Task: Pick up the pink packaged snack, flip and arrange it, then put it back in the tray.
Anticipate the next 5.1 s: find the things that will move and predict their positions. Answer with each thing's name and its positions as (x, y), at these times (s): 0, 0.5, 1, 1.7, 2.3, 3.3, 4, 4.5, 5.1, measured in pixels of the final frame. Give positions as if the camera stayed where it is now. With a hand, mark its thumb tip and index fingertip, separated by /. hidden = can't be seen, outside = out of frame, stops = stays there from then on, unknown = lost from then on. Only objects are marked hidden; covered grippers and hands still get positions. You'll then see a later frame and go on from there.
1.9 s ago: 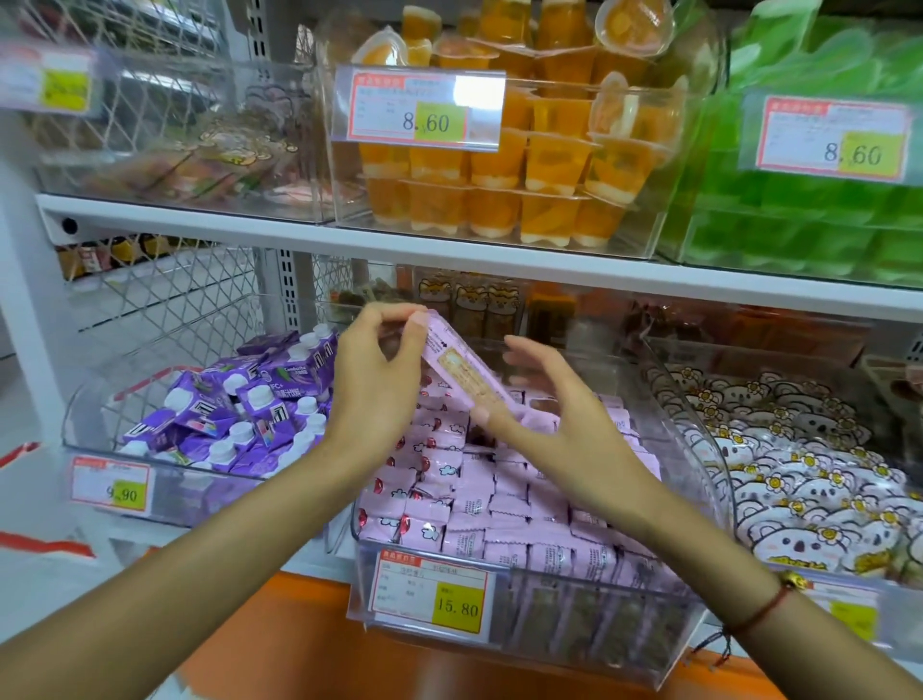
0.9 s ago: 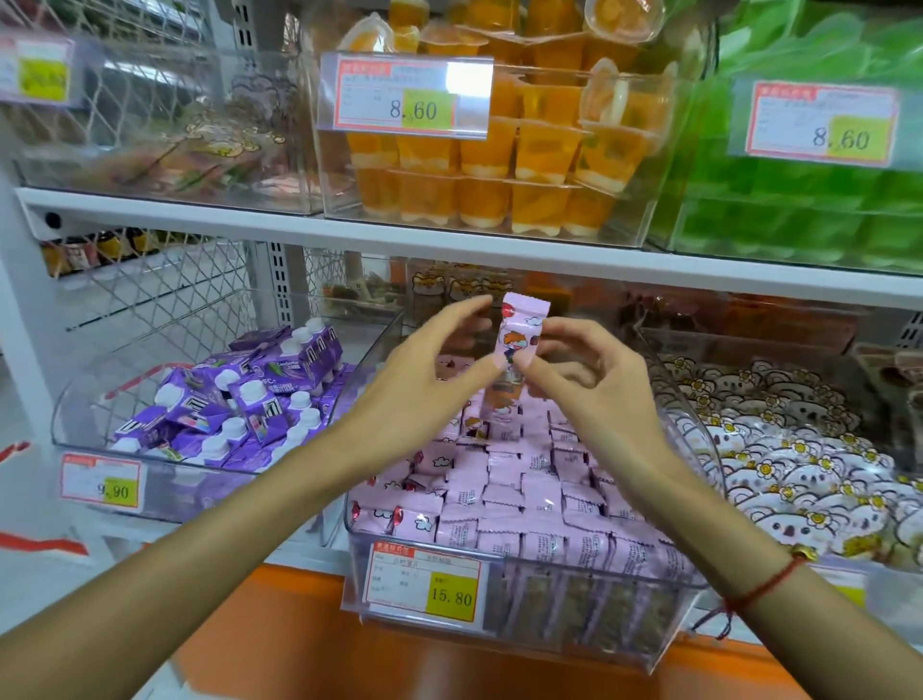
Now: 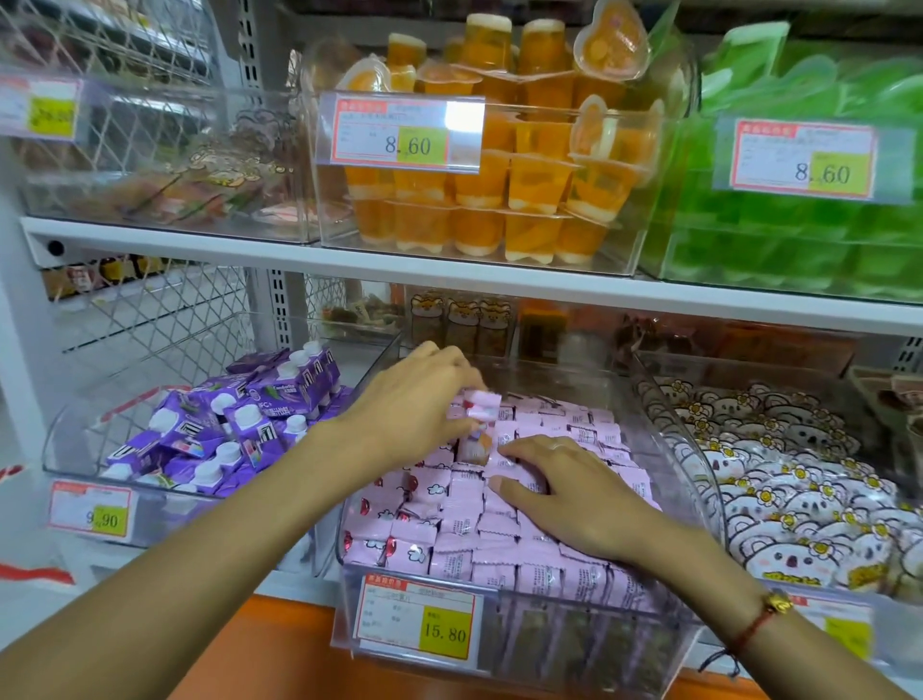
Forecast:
pink snack packet: (477, 426) (471, 454) hidden hidden hidden hidden hidden hidden hidden
pink snack packet: hidden hidden hidden (460, 376) (504, 385) (479, 426) (468, 481) hidden hidden
pink snack packet: hidden hidden hidden hidden hidden hidden hidden (463, 501) (462, 443)
left hand: (481, 419)/(488, 386) (476, 447)/(485, 439) (476, 462)/(479, 450) (402, 331)/(416, 339) (495, 393)/(495, 361) (485, 426)/(487, 386) (471, 453)/(479, 453) (478, 482)/(483, 469) (461, 392)/(461, 399)
right hand: (488, 472)/(495, 435) (488, 471)/(491, 433) (496, 478)/(493, 452) (482, 417)/(509, 346) (569, 334)/(509, 372) (489, 474)/(486, 458) (489, 473)/(482, 448) (494, 509)/(487, 461) (492, 488)/(492, 468)

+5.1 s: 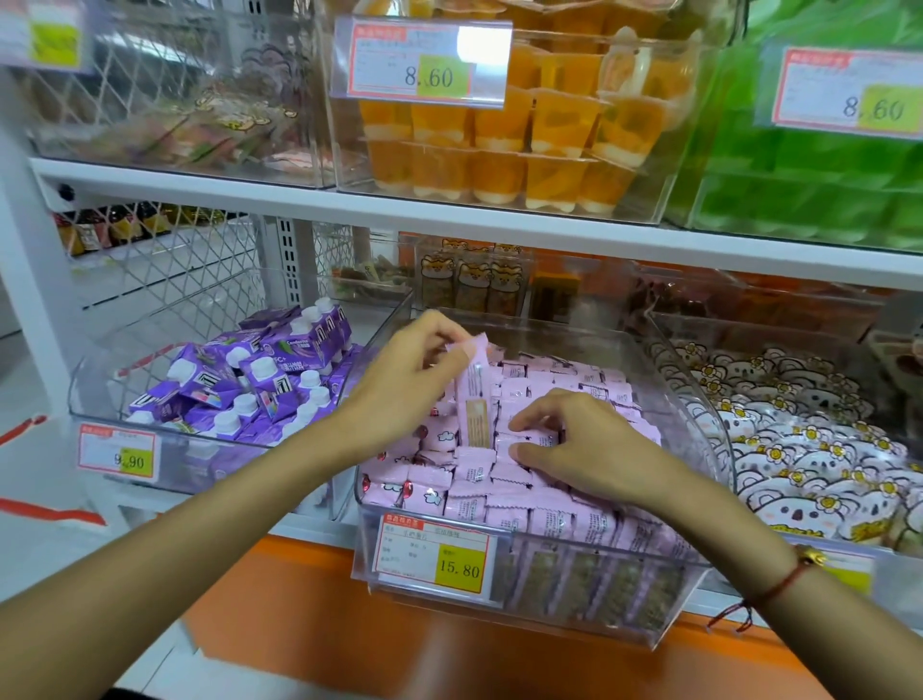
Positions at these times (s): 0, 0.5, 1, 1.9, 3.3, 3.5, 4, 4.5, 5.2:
pink snack packet: (477, 395) (489, 338) (504, 336) (507, 386) hidden hidden hidden hidden hidden
pink snack packet: hidden hidden hidden hidden (473, 466) (472, 467) (467, 410) (506, 355) (555, 353)
left hand: (477, 345)/(477, 352) (422, 300)/(438, 301) (492, 313)/(498, 323) (510, 401)/(530, 344) (480, 468)/(490, 452) (485, 472)/(486, 455) (468, 341)/(464, 353) (477, 318)/(469, 270) (489, 421)/(485, 368)
right hand: (505, 441)/(505, 423) (492, 391)/(506, 329) (551, 317)/(526, 327) (502, 443)/(497, 409) (503, 467)/(497, 439) (502, 448)/(481, 411) (494, 449)/(472, 448) (540, 343)/(529, 347) (583, 327)/(571, 338)

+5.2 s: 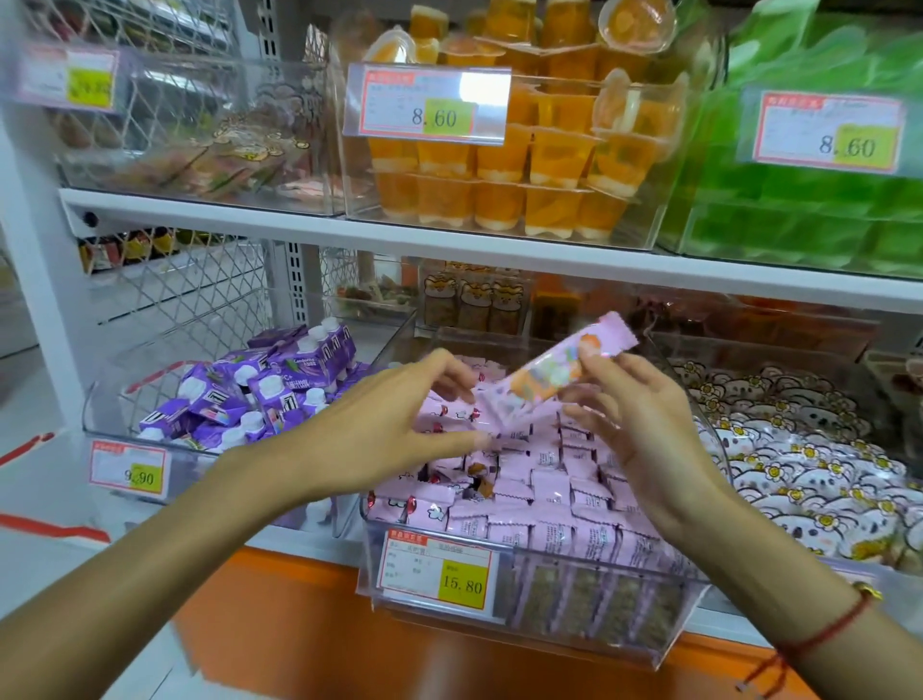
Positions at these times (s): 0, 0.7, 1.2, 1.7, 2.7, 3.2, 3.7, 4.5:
pink snack packet: (555, 371) (487, 463) (475, 492) hidden hidden hidden hidden hidden
pink snack packet: hidden hidden (469, 519) (470, 518) (486, 385) (492, 395) (544, 401) (471, 509)
left hand: (492, 437)/(488, 386) (454, 464)/(461, 450) (469, 467)/(484, 472) (484, 509)/(483, 494) (427, 336)/(438, 319) (503, 412)/(514, 393) (454, 505)/(448, 477) (448, 510)/(445, 472)
right hand: (581, 347)/(570, 356) (476, 459)/(488, 431) (515, 452)/(497, 440) (497, 501)/(482, 469) (505, 405)/(500, 381) (543, 364)/(517, 350) (569, 381)/(586, 374) (458, 500)/(454, 476)

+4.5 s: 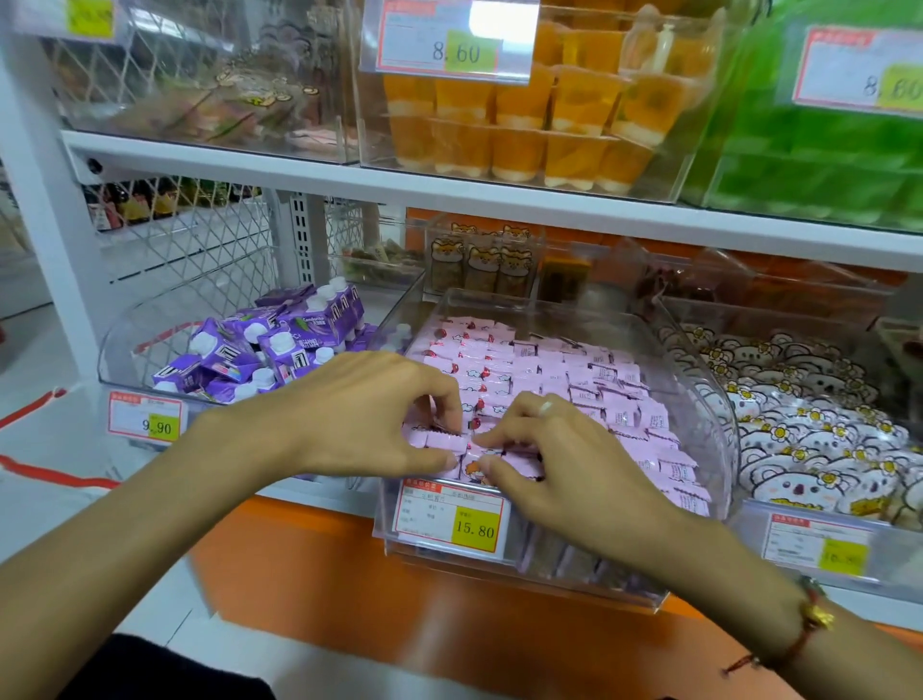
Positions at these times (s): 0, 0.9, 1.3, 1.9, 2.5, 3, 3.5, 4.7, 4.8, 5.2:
pink snack packet: hidden (520, 474) (517, 466) (586, 363) (519, 372) (498, 375) (508, 417) (521, 479) stops
pink snack packet: hidden hidden hidden hidden hidden hidden hidden (522, 449) (523, 450) (527, 428)
left hand: (461, 460)/(458, 425) (504, 457)/(510, 437) (497, 463)/(508, 441) (528, 412)/(529, 359) (495, 312)/(506, 342) (502, 351)/(503, 330) (527, 415)/(535, 379) (522, 458)/(518, 411) (532, 451)/(516, 413) (530, 462)/(511, 425)
right hand: (471, 451)/(466, 430) (513, 464)/(508, 461) (517, 442)/(509, 442) (658, 320)/(635, 322) (561, 352)/(531, 339) (513, 462)/(524, 401) (535, 477)/(539, 458) (518, 448)/(515, 437) (516, 446)/(516, 442) (531, 394)/(528, 393)

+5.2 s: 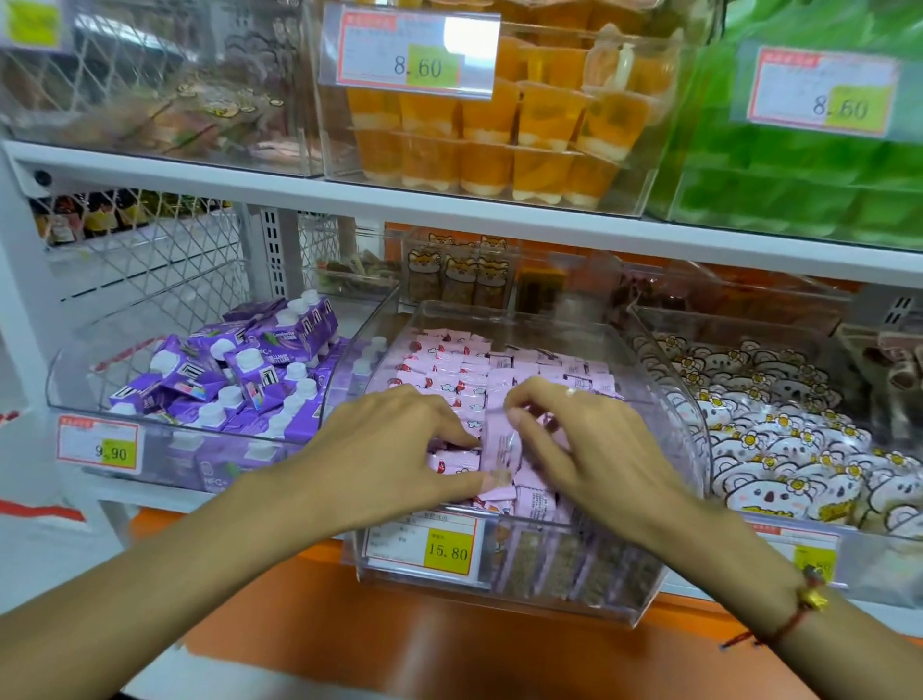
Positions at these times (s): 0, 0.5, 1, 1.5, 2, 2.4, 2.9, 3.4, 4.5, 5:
pink snack packet: (500, 445) (514, 379) (477, 366) (541, 356) (522, 418) (492, 470) hidden hidden hidden hidden
pink snack packet: hidden hidden hidden hidden hidden hidden (506, 450) (496, 425) (491, 377) (474, 356)
left hand: (503, 479)/(486, 441) (450, 427)/(525, 349) (501, 372)/(472, 346) (504, 465)/(486, 429) (482, 470)/(477, 438) (485, 464)/(480, 431) (487, 450)/(482, 450) (508, 456)/(481, 431) (439, 306)/(491, 362) (465, 347)/(466, 315)
right hand: (503, 409)/(501, 408) (571, 360)/(554, 368) (529, 342)/(514, 337) (559, 326)/(570, 329) (531, 391)/(528, 375) (494, 456)/(469, 456) (483, 446)/(493, 438) (492, 403)/(497, 411) (491, 388)/(490, 346) (513, 411)/(534, 381)

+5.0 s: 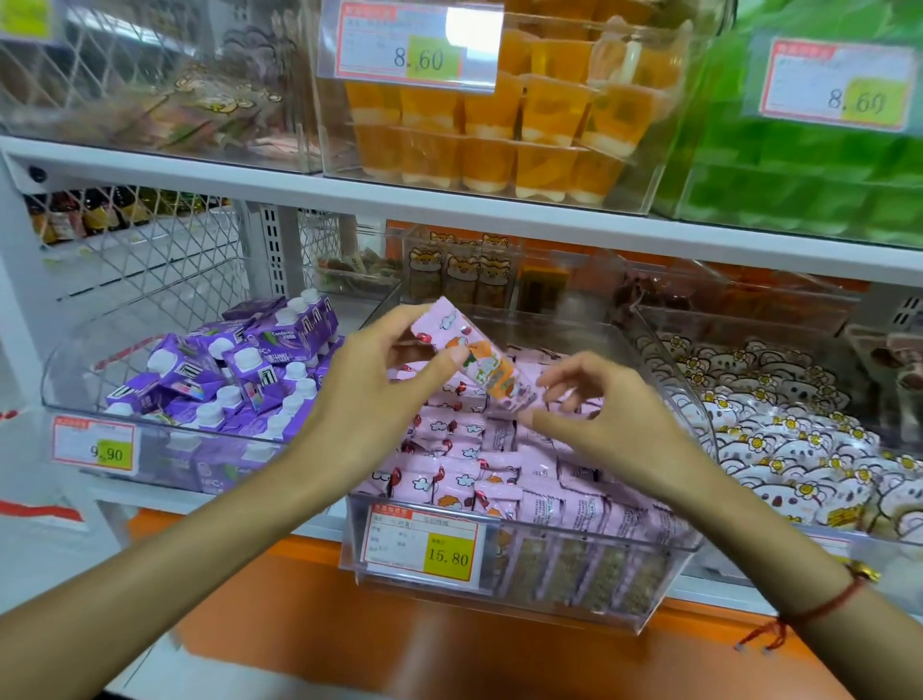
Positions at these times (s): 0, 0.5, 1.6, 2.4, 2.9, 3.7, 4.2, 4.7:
pink snack packet: (476, 357) (496, 403) hidden hidden hidden hidden hidden hidden
pink snack packet: hidden hidden (505, 426) (531, 361) (500, 372) (526, 368) (499, 429) hidden
left hand: (467, 348)/(468, 314) (505, 398)/(507, 370) (496, 440)/(512, 426) (478, 403)/(498, 312) (469, 344)/(477, 345) (475, 422)/(500, 422) (476, 411)/(483, 401) (483, 403)/(494, 402)
right hand: (515, 413)/(537, 383) (506, 454)/(521, 462) (490, 421)/(492, 413) (584, 339)/(556, 348) (492, 393)/(494, 318) (516, 366)/(548, 321) (519, 423)/(492, 408) (509, 379)/(504, 375)

